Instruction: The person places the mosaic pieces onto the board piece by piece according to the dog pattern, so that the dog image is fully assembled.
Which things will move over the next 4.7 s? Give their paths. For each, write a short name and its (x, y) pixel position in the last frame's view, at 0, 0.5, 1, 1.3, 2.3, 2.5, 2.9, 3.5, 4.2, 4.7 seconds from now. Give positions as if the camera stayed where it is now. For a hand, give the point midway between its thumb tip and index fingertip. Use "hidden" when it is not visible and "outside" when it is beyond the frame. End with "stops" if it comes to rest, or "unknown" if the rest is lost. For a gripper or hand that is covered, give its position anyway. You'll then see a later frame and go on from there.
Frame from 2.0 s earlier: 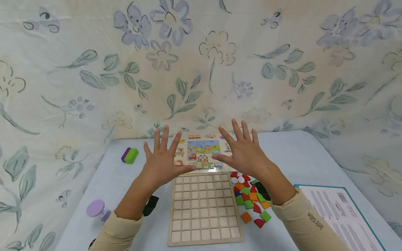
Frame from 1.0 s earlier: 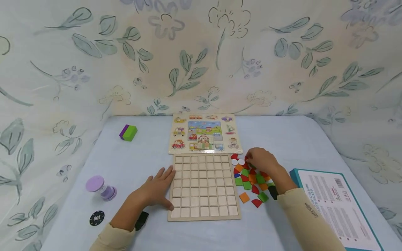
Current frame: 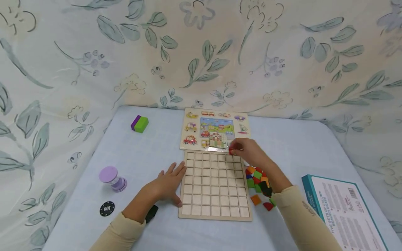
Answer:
red quarter-circle tile: (231, 151) (199, 156) stops
orange square tile: (251, 169) (251, 169) (251, 169) (251, 169) (250, 169) (249, 169) (246, 164) (207, 155) stops
right hand: (232, 152) (199, 154) (207, 155) (248, 153) (252, 170) (251, 172) (244, 166) (208, 155) (246, 157) (253, 160)

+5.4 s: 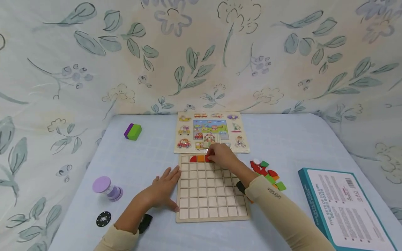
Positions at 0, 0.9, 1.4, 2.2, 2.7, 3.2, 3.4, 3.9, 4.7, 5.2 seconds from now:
red quarter-circle tile: (254, 165) (254, 164) (253, 162) (186, 168) stops
green square tile: hidden hidden hidden hidden hidden (259, 177) (259, 177) (254, 178) (216, 172) (184, 178)
right hand: (209, 158) (253, 165) (251, 164) (185, 169) (205, 165) (260, 169) (254, 181) (250, 184) (219, 174) (185, 177)

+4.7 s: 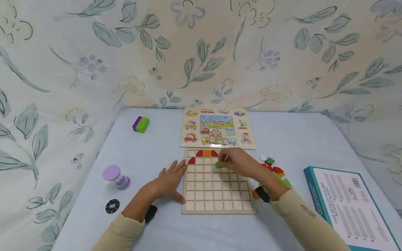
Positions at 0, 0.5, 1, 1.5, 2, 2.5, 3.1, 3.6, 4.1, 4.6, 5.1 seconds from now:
green square tile: (219, 165) (189, 169) stops
red quarter-circle tile: hidden (261, 183) (261, 183) (261, 182) (261, 181) (262, 177) (191, 170) (188, 177) stops
round white eye tile: (247, 160) (247, 160) (247, 160) (247, 160) (247, 160) (247, 160) (247, 160) (247, 160) (247, 160) (246, 161) (224, 153)
right hand: (222, 166) (190, 168) (202, 166) (257, 169) (261, 185) (259, 183) (191, 176) (188, 180) (200, 171) (246, 162) (226, 153)

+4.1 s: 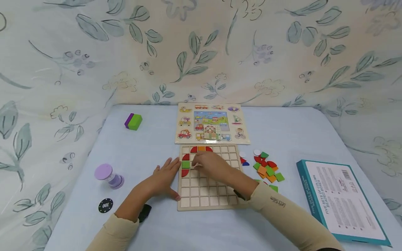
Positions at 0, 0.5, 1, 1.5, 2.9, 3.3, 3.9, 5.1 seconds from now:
round white eye tile: (242, 154) (242, 154) (220, 149) (193, 157) (193, 158) (194, 161) stops
round white eye tile: (258, 152) (258, 152) (258, 152) (258, 152) (258, 152) (252, 148) (225, 152) (213, 162)
right hand: (198, 167) (242, 156) (223, 148) (192, 156) (192, 158) (248, 151) (227, 151) (211, 164)

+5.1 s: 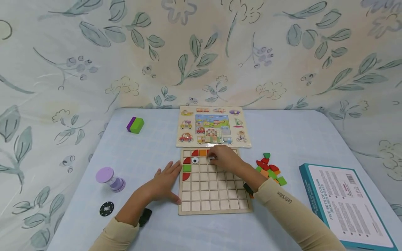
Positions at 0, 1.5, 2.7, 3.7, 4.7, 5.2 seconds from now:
red triangle tile: hidden (246, 168) (203, 161) stops
right hand: (209, 161) (245, 171) (203, 160) (202, 163) (259, 165) (262, 167)

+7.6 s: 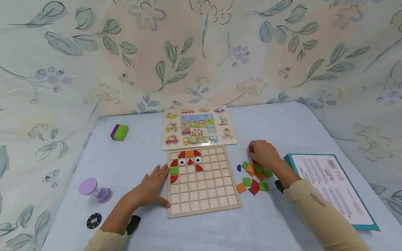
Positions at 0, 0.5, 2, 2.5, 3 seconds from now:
red quarter-circle tile: (252, 150) (200, 174) stops
red quarter-circle tile: (253, 160) (253, 160) (256, 160) (213, 154) (180, 170)
right hand: (250, 153) (200, 176) (258, 160) (216, 158) (182, 169)

